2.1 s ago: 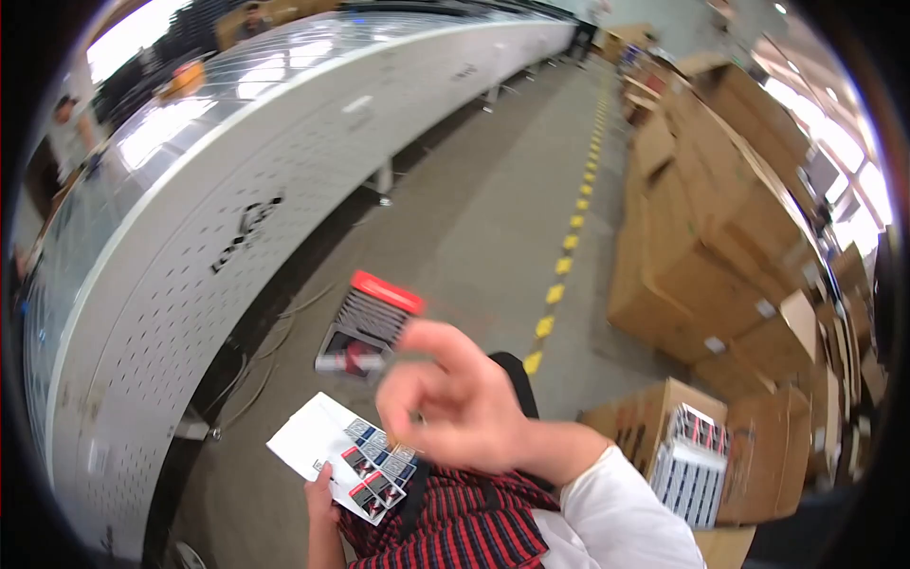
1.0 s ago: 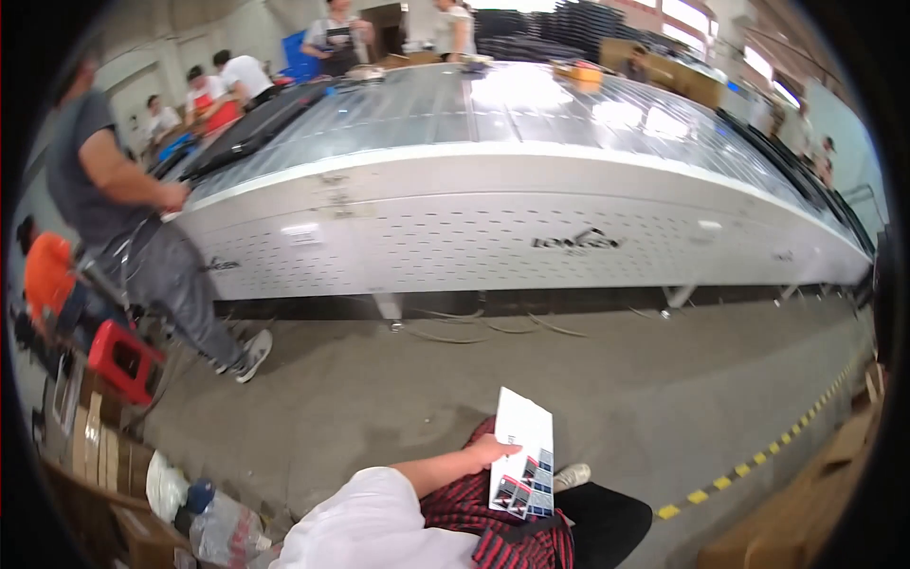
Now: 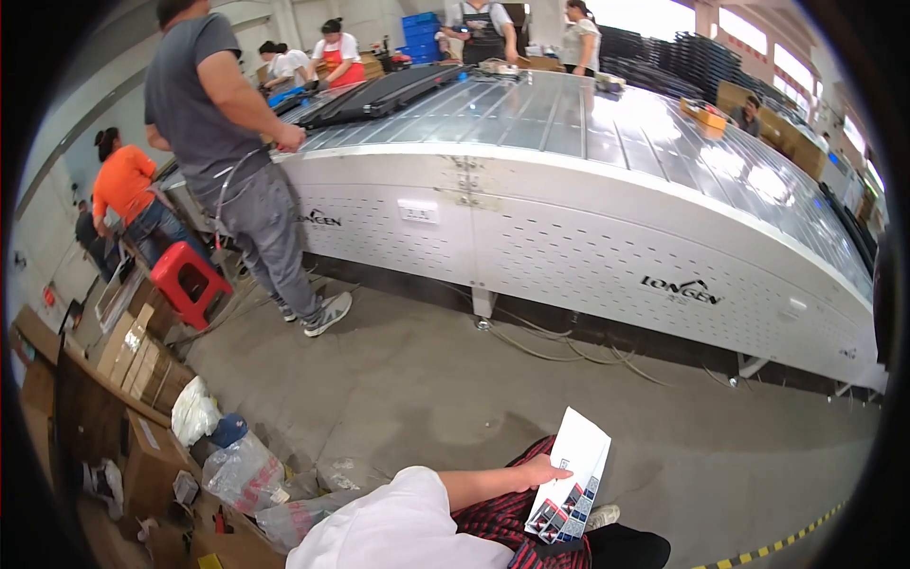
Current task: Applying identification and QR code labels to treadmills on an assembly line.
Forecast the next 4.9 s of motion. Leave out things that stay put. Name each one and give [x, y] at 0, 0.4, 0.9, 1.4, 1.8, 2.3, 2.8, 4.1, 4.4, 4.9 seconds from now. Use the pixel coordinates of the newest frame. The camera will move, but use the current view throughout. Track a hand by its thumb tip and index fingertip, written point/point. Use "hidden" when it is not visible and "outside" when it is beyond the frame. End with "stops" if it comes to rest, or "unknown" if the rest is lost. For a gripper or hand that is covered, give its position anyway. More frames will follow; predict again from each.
white sheets of printed labels: [570, 477] [523, 455] [493, 440] [453, 446] [459, 442] [480, 438] [460, 417] [484, 408] stops
red and black warning sticker: hidden [659, 494] hidden hidden hidden [685, 427] [610, 390] [573, 372] [570, 371] [566, 370]
left hand: [570, 473]/[568, 474] [518, 449]/[518, 448] [484, 439]/[481, 435] [437, 445]/[438, 442] [446, 440]/[447, 437] [467, 435]/[467, 432] [460, 434]/[448, 426] [481, 430]/[468, 427] stops
right hand: outside [637, 518]/[664, 492] [565, 532]/[586, 486] [567, 542]/[564, 506] [591, 508]/[602, 479] [662, 455]/[685, 437] [595, 407]/[609, 385] [570, 398]/[577, 377] [567, 396]/[574, 375] [563, 395]/[570, 376]

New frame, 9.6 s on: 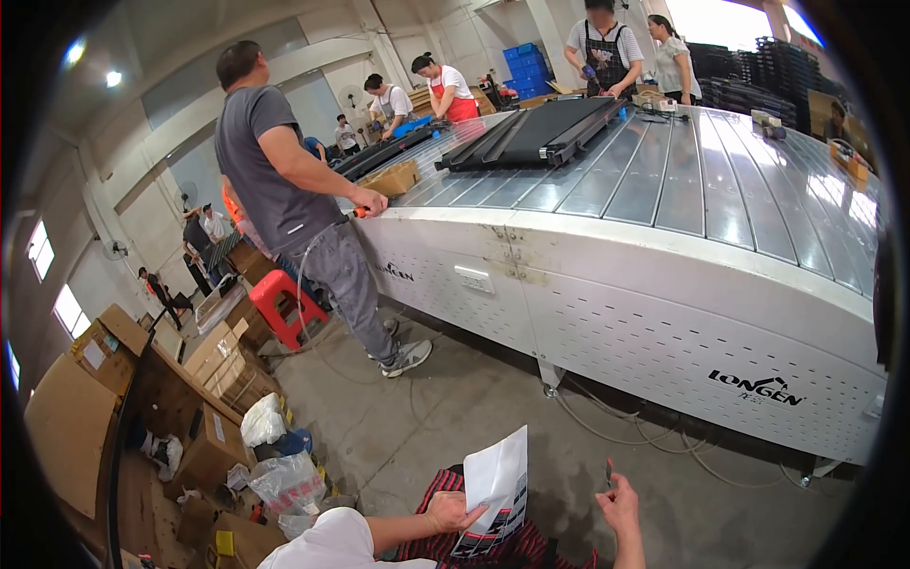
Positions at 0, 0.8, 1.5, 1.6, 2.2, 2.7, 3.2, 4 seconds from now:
white sheets of printed labels: [495, 491] [481, 491] [550, 518] [540, 532] [545, 516] [546, 524] [544, 528] [531, 530]
red and black warning sticker: [609, 471] [611, 537] outside [418, 568] [470, 530] [476, 530] [483, 536] [496, 544]
left hand: [485, 509]/[475, 505] [476, 503]/[466, 500] [503, 515]/[528, 528] [503, 524]/[522, 546] [513, 525]/[531, 537] [523, 537]/[536, 542] [524, 540]/[534, 545] [511, 541]/[533, 555]
right hand: [600, 499]/[614, 478] [606, 552]/[616, 539] outside outside [473, 568]/[474, 549] outside/[476, 544] outside/[484, 545] outside/[492, 559]

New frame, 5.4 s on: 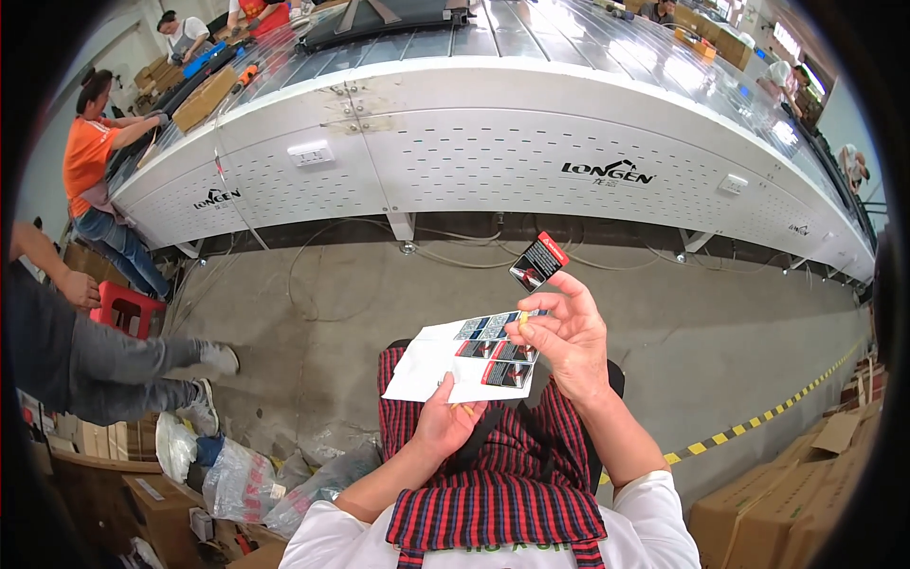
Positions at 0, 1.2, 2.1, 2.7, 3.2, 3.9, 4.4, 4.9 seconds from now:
white sheets of printed labels: [464, 360] [414, 330] [417, 347] stops
red and black warning sticker: [539, 262] outside hidden hidden hidden hidden hidden hidden
left hand: [446, 374]/[466, 365] [405, 358]/[413, 363] [411, 365]/[414, 369] unknown
right hand: [529, 326]/[548, 274] outside/[663, 561] outside/[738, 517] outside/[666, 555] outside/[667, 525] outside/[599, 531] outside outside

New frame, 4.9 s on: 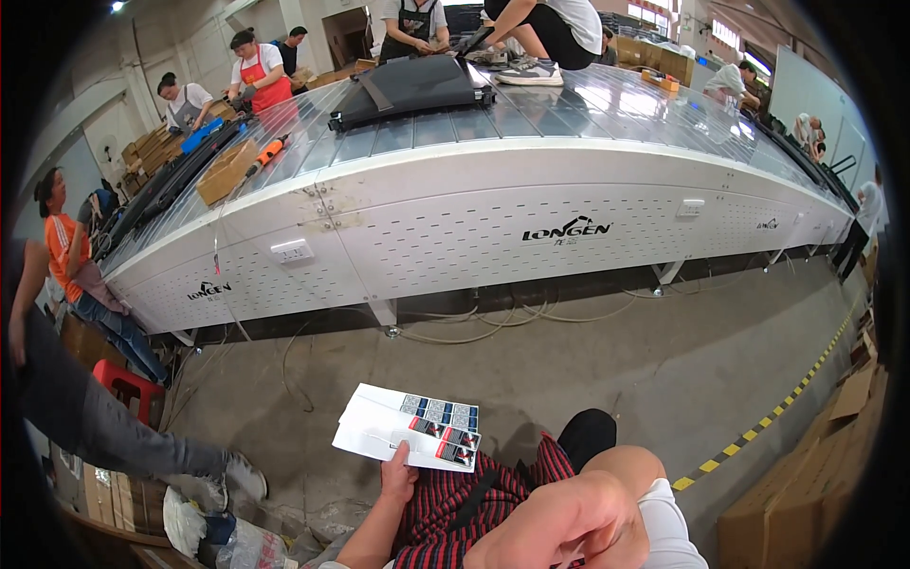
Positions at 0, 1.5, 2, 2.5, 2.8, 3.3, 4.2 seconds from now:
white sheets of printed labels: [408, 428] [446, 425] [492, 424] [493, 426] [494, 423] [495, 425] [476, 422]
left hand: [406, 444]/[409, 444] [436, 439]/[438, 444] [482, 432]/[484, 438] [485, 432]/[486, 439] [485, 433]/[486, 439] [484, 434]/[485, 441] [467, 433]/[468, 441]
right hand: outside outside/[609, 530] unknown

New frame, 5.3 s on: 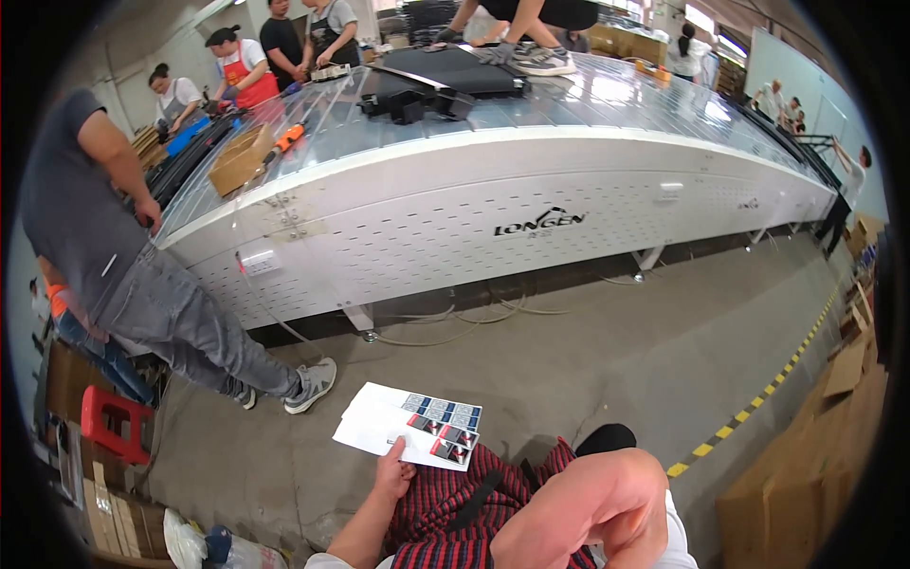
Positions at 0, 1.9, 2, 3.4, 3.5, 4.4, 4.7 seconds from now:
white sheets of printed labels: [409, 425] [406, 424] [407, 424] [523, 388] [606, 375] [736, 218] [775, 219]
red and black warning sticker: hidden [556, 418] [554, 421] [643, 435] hidden hidden hidden
left hand: [399, 438]/[404, 446] [401, 435]/[406, 441] [401, 435]/[405, 441] [524, 418]/[497, 429] [605, 404]/[574, 415] [739, 229]/[725, 230] [779, 228]/[767, 234]
right hand: outside/[494, 498] [551, 435]/[564, 422] [548, 436]/[560, 422] [636, 458]/[645, 443] [656, 454]/[667, 440] [787, 423]/[785, 427] [804, 374]/[807, 373]

